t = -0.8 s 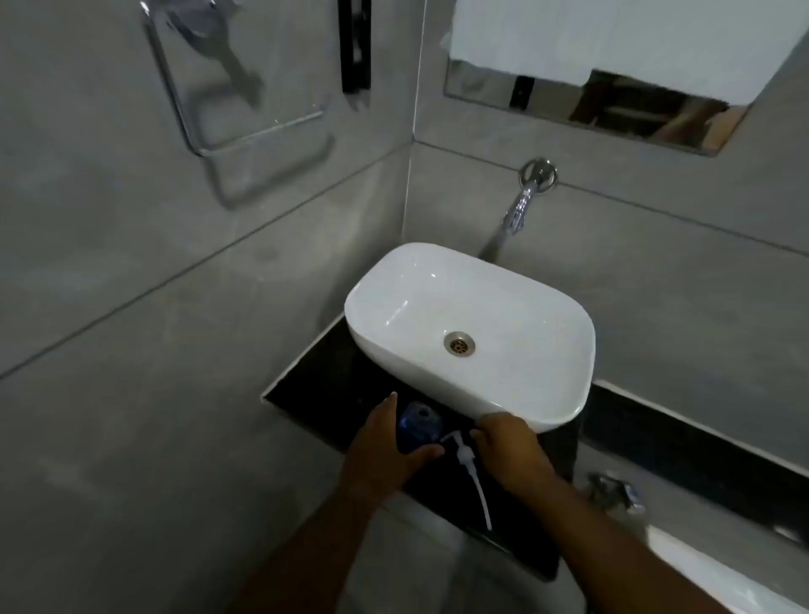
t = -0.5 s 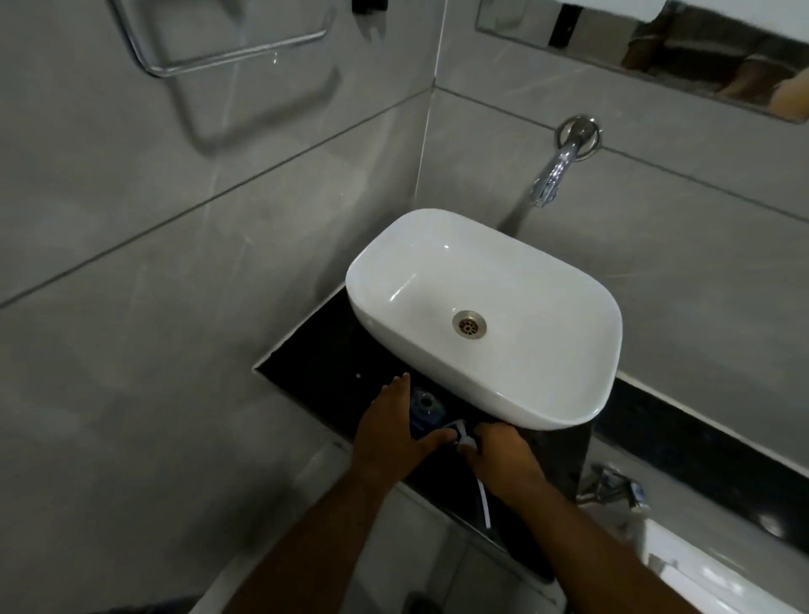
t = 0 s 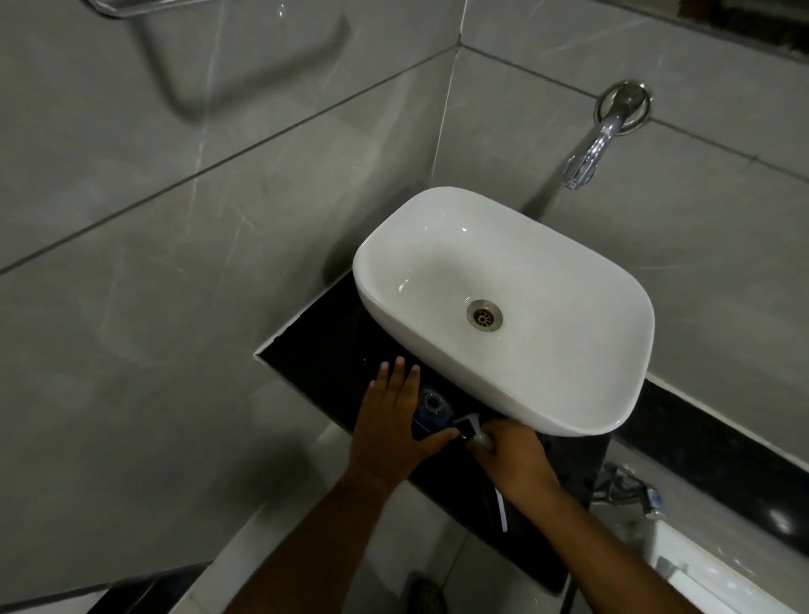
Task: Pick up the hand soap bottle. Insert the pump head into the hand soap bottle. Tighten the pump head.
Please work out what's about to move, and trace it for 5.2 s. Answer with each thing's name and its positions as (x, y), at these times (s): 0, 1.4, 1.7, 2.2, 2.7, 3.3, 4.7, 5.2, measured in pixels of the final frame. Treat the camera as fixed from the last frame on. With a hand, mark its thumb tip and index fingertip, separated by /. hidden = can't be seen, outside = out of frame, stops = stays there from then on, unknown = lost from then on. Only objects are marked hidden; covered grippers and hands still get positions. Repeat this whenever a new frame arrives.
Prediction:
white pump head with tube: (482, 439) (436, 399) (434, 403) (431, 398) (430, 396) (434, 395) stops
right hand: (473, 442)/(487, 453) (431, 411)/(427, 370) (430, 405)/(423, 392) (428, 398)/(433, 395) (422, 404)/(440, 401) (422, 419)/(437, 410) (429, 411)/(433, 404) (426, 417)/(431, 393)

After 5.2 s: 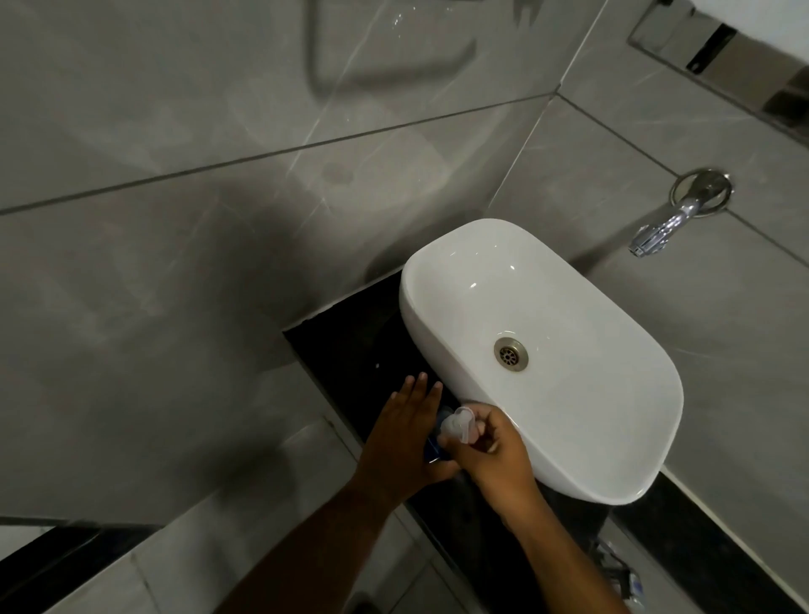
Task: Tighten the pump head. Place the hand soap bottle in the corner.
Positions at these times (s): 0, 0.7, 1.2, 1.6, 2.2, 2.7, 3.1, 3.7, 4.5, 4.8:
left hand: (456, 461)/(437, 382) (467, 459)/(437, 382) (469, 456)/(437, 383) (461, 456)/(440, 388) (465, 455)/(438, 391) (468, 459)/(443, 390) (468, 458)/(438, 393) (466, 457)/(440, 396) (470, 458)/(440, 391) (474, 462)/(438, 409)
right hand: (442, 439)/(453, 417) (453, 436)/(451, 407) (451, 438)/(443, 422) (451, 427)/(440, 424) (447, 437)/(450, 401) (464, 429)/(442, 413) (454, 441)/(448, 424) (446, 434)/(441, 431) (466, 428)/(444, 403) (463, 449)/(452, 427)

